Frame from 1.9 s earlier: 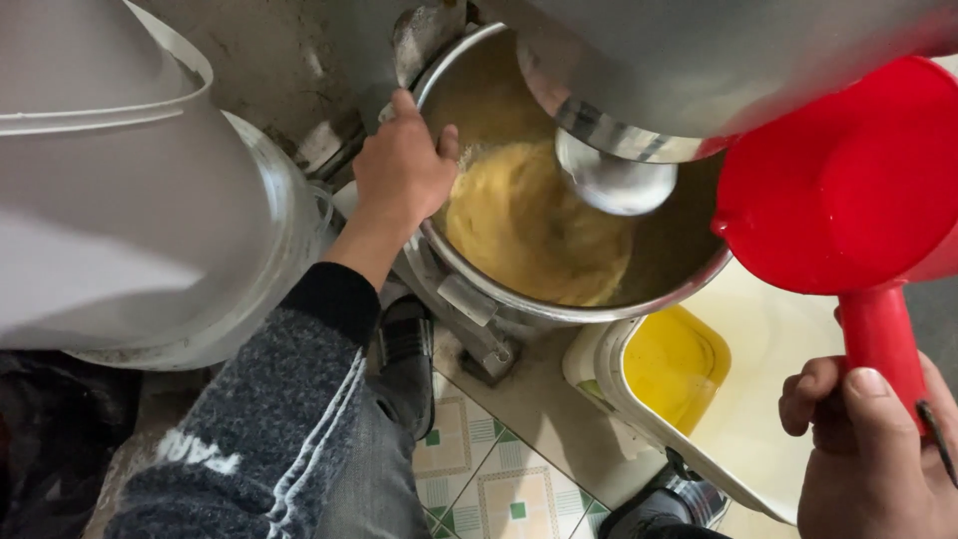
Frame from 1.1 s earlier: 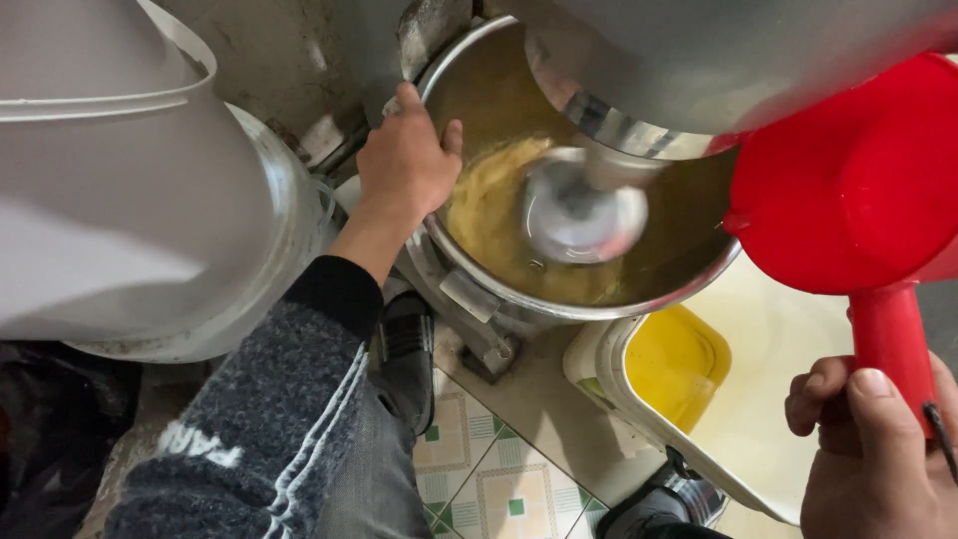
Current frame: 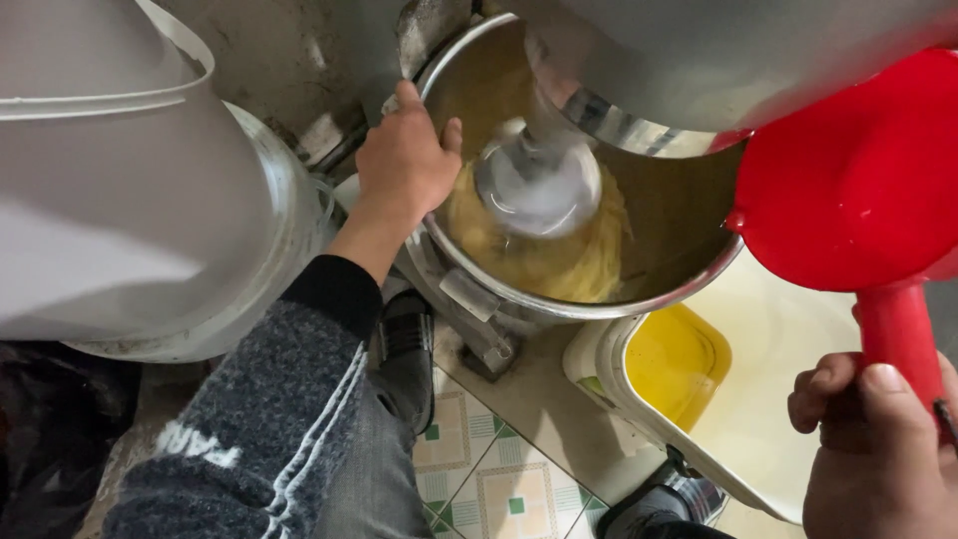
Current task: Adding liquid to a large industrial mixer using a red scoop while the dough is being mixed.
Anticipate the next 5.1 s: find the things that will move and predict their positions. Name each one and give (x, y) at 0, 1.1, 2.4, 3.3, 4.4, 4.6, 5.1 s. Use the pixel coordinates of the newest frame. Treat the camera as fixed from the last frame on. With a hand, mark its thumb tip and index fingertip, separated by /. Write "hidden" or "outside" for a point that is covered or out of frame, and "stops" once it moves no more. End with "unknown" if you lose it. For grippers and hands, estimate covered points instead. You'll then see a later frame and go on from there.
red plastic scoop: (865, 192) (737, 326) (711, 328) outside outside (946, 224) (923, 223)
right hand: (883, 372)/(867, 325) (740, 377)/(734, 402) (748, 356)/(739, 381) (933, 396)/(893, 382) (929, 418)/(878, 354) (914, 415)/(861, 350) (890, 406)/(849, 345)

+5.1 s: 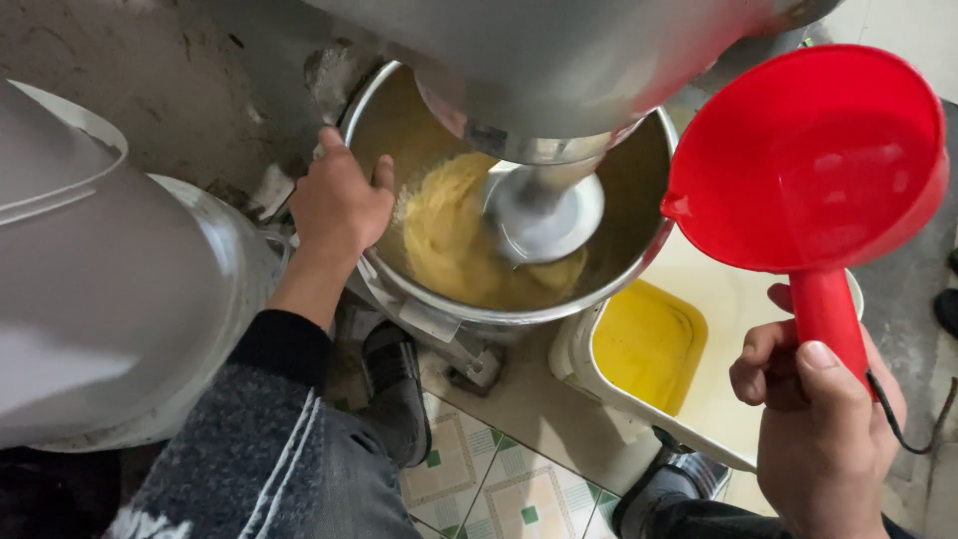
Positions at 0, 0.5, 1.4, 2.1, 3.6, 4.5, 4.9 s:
red plastic scoop: (808, 177) (802, 177) (803, 170) (818, 173) (821, 169) (795, 168) (790, 165)
right hand: (812, 353)/(774, 300) (803, 355)/(773, 299) (807, 355)/(781, 302) (863, 360)/(793, 306) (831, 330)/(783, 282) (798, 332)/(766, 281) (793, 333)/(763, 282)

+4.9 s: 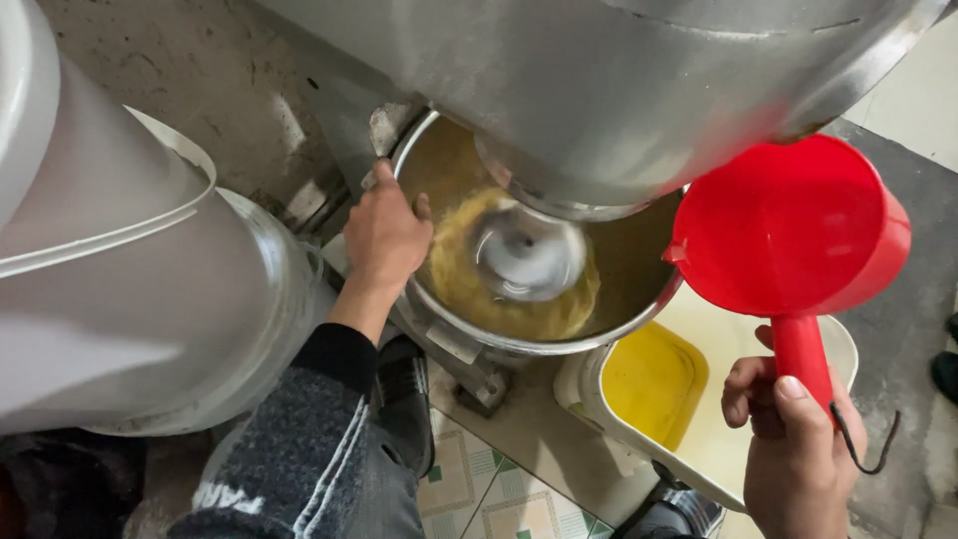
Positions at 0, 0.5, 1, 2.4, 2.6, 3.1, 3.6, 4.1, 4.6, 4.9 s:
red plastic scoop: (789, 240) (795, 238) (805, 237) (817, 243) (816, 243) (812, 241) (800, 239) stops
right hand: (784, 386)/(760, 338) (786, 389)/(766, 339) (792, 390)/(770, 340) (821, 396)/(779, 343) (818, 394)/(778, 342) (814, 393)/(777, 343) (799, 395)/(772, 341) (787, 392)/(766, 341) stops

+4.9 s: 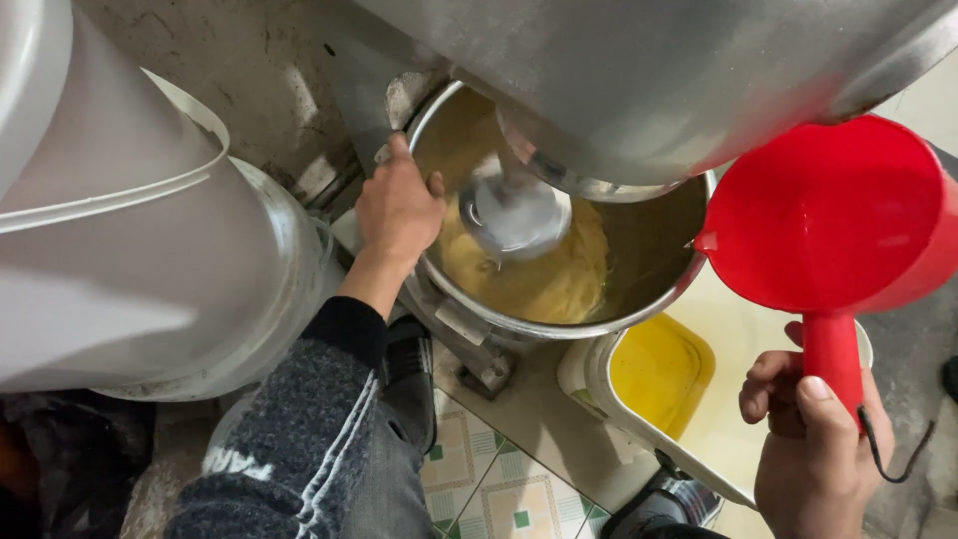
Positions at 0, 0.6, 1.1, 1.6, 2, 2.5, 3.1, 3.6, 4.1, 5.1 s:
right hand: (806, 388)/(790, 338) (833, 394)/(796, 335) (841, 394)/(797, 336) (840, 394)/(796, 336) (836, 393)/(794, 335) (830, 394)/(793, 334) (812, 391)/(787, 334) (805, 389)/(784, 337) stops

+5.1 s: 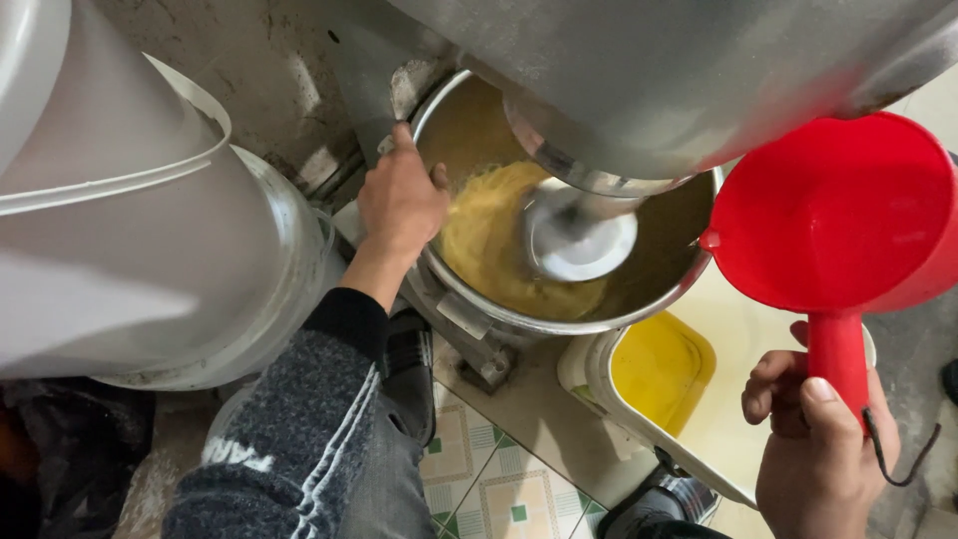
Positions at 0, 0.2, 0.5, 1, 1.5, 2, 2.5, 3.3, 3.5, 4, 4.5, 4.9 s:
right hand: (811, 391)/(798, 335) (842, 393)/(800, 334) (847, 396)/(800, 336) (841, 396)/(799, 336) (836, 394)/(797, 335) (837, 394)/(798, 335) (822, 395)/(796, 333) (806, 392)/(790, 337) (807, 391)/(791, 336) (807, 392)/(794, 338) (810, 394)/(797, 336) (851, 395)/(802, 334)

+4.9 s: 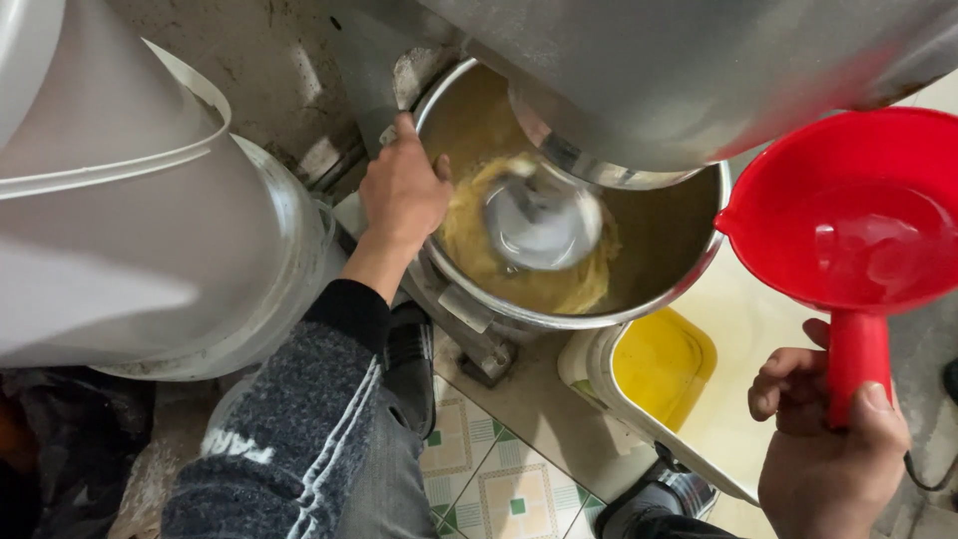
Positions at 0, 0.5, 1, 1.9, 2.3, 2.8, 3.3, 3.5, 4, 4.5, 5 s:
red plastic scoop: (856, 226) (851, 227) (851, 228) (847, 226) (843, 226) (837, 226) (833, 224) (834, 224) (838, 224) (838, 223) (851, 226)
right hand: (858, 394)/(808, 332) (850, 392)/(804, 332) (848, 392)/(804, 332) (839, 392)/(803, 333) (837, 392)/(802, 333) (819, 389)/(799, 332) (810, 388)/(798, 334) (811, 390)/(798, 333) (811, 386)/(801, 334) (818, 388)/(803, 334) (854, 395)/(809, 333)

